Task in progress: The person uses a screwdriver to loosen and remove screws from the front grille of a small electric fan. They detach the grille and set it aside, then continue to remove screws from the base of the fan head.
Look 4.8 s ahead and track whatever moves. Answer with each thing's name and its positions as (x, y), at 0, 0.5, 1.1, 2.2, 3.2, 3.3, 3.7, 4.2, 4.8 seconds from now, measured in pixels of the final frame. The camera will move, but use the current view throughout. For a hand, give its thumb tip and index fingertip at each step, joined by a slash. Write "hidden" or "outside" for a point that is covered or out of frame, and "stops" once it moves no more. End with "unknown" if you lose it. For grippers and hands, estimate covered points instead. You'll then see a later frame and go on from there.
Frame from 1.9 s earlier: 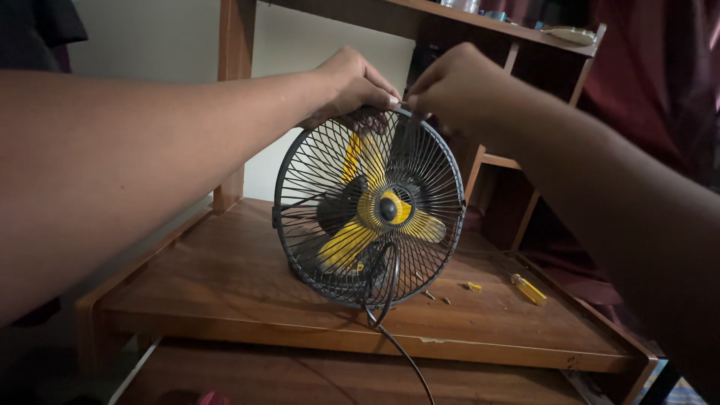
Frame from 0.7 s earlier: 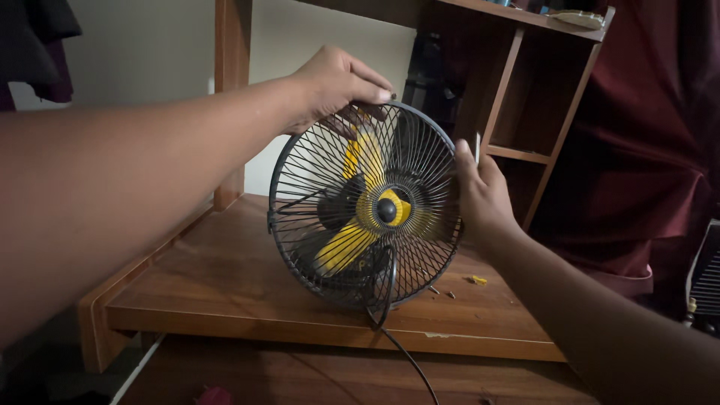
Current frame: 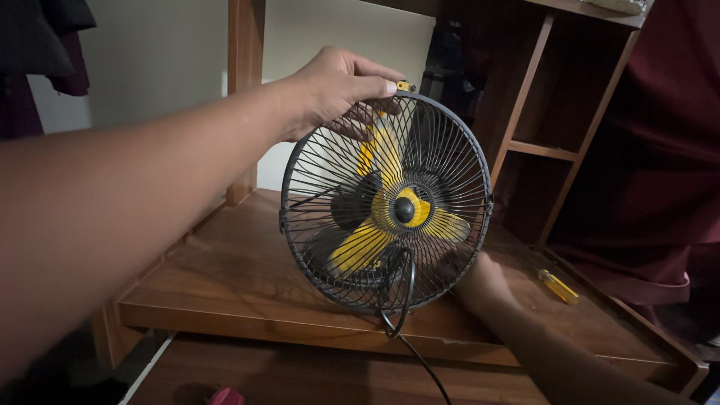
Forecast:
black and yellow desk fan: (385, 205) (384, 207) (381, 204) (380, 205) (384, 204) (386, 204) (389, 209) (392, 208) (398, 198)
clear-handled screwdriver: hidden hidden (514, 203) (444, 62) (444, 63) (446, 63) (453, 61) (458, 87) (468, 71)
left hand: (393, 90)/(406, 81) (389, 90)/(405, 81) (389, 81)/(406, 83) (389, 80)/(399, 78) (410, 91)/(413, 74) (405, 75)/(404, 80) (390, 87)/(397, 75) (398, 105)/(408, 85) (406, 88)/(408, 80)
right hand: (445, 269)/(448, 266) (444, 270)/(445, 265) (485, 202)/(486, 197) (404, 85)/(411, 81) (404, 81)/(412, 82) (404, 79)/(408, 82) (408, 78)/(416, 80) (409, 98)/(447, 113) (409, 121)/(450, 78)

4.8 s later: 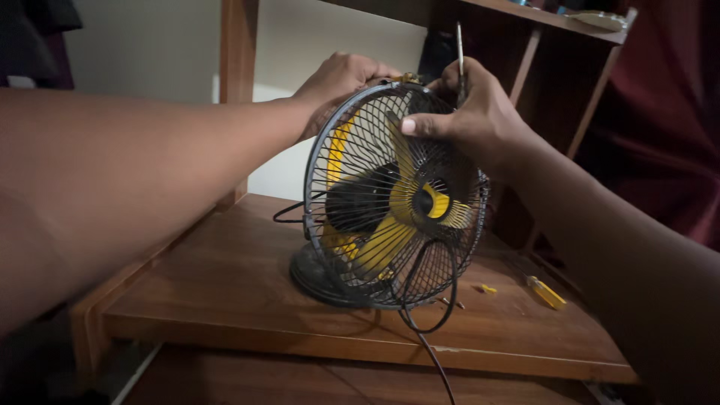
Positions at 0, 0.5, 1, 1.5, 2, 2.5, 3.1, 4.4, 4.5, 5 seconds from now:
clear-handled screwdriver: (461, 79) (460, 69) (463, 51) (451, 45) (459, 44) (462, 45) (450, 32) (435, 71) (435, 71) (428, 55)
left hand: (400, 94)/(402, 86) (394, 93)/(401, 71) (393, 80)/(393, 74) (393, 85)/(395, 78) (399, 85)/(404, 80) (405, 87)/(399, 73) (394, 82)/(397, 84) (395, 82)/(389, 85) (393, 79)/(380, 92) (393, 77)/(375, 102)
right hand: (405, 124)/(443, 85) (400, 106)/(441, 76) (426, 65)/(433, 63) (407, 68)/(419, 60) (414, 65)/(430, 62) (416, 68)/(422, 64) (407, 67)/(420, 60) (446, 83)/(434, 63) (446, 85)/(437, 68) (434, 48)/(442, 43)

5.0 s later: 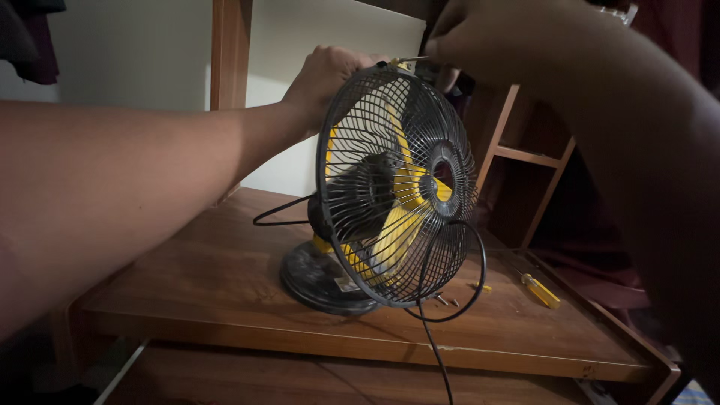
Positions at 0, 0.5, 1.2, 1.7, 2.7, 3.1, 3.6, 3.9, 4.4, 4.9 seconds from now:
clear-handled screwdriver: (426, 57) (424, 56) (421, 63) (440, 66) (422, 72) (459, 74) (426, 72) (463, 74) (429, 72) (422, 71)
left hand: (392, 78)/(374, 102) (393, 75)/(387, 91) (397, 80)/(377, 94) (399, 94)/(378, 99) (395, 98)/(396, 84) (397, 107)/(399, 91) (391, 108)/(394, 89) (394, 100)/(397, 87) (394, 111)/(397, 89) (395, 105)/(392, 95)
right hand: (433, 51)/(441, 46) (435, 53)/(444, 49) (429, 70)/(440, 55) (429, 55)/(435, 72) (427, 84)/(437, 70) (432, 73)/(430, 88) (446, 75)/(443, 67) (439, 62)/(430, 75) (439, 62)/(442, 66) (428, 80)/(431, 61)

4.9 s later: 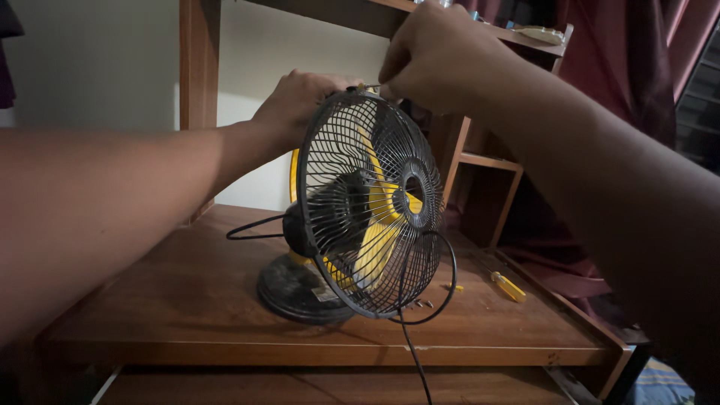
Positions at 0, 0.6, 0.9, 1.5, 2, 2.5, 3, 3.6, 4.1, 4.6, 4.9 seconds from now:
clear-handled screwdriver: (380, 85) (389, 84) (402, 83) (386, 89) (398, 94) (395, 98) (382, 90) stops
left hand: (359, 116)/(356, 106) (361, 116)/(354, 108) (360, 113)/(361, 97) (364, 117)/(357, 113) (361, 114)/(353, 107) (361, 110)/(357, 107) (360, 110)/(356, 109) (358, 113)/(355, 108) (365, 112)/(368, 98) (359, 114)/(365, 94) (363, 116)/(362, 103)
right hand: (386, 93)/(388, 76) (398, 85)/(395, 74) (401, 71)/(408, 83) (402, 94)/(394, 87) (403, 85)/(394, 90) (396, 87)/(383, 90) (395, 92)/(388, 87) (394, 93)/(386, 89) (391, 87)/(382, 92) (392, 85)/(388, 93) (394, 89)/(397, 93)

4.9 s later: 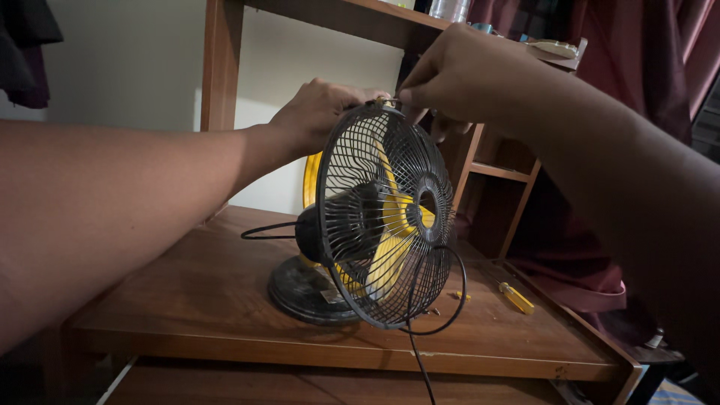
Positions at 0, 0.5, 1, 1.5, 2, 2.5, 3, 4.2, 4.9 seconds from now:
clear-handled screwdriver: (398, 100) (398, 100) (426, 103) (404, 100) (401, 102) (402, 104) (402, 104) (400, 105) (435, 107)
left hand: (378, 124)/(378, 111) (378, 127)/(381, 112) (380, 125)/(388, 100) (375, 121)/(378, 110) (381, 123)/(389, 104) (378, 127)/(380, 111) (378, 126)/(383, 108) stops
right hand: (412, 99)/(413, 102) (409, 104)/(401, 100) (414, 87)/(397, 104) (420, 102)/(412, 96) (413, 107)/(401, 104) (413, 112)/(394, 105) (410, 102)/(408, 114) (415, 111)/(408, 101) (412, 108)/(391, 109)

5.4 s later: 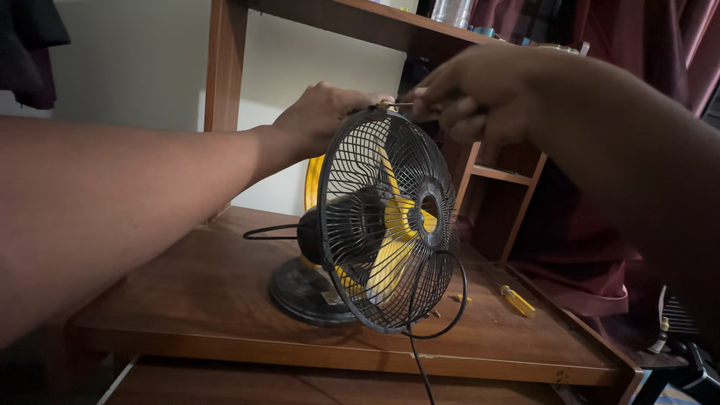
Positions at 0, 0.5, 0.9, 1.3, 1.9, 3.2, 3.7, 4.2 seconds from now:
clear-handled screwdriver: (425, 105) (401, 104) (427, 106) (394, 105) (406, 106) (400, 108) (388, 111) (421, 112)
right hand: (432, 92)/(420, 101) (414, 103)/(410, 102) (420, 92)/(413, 101) (415, 115)/(409, 105) (415, 108)/(409, 106) (405, 95)/(399, 107) (400, 117)/(393, 110) (417, 100)/(411, 106)

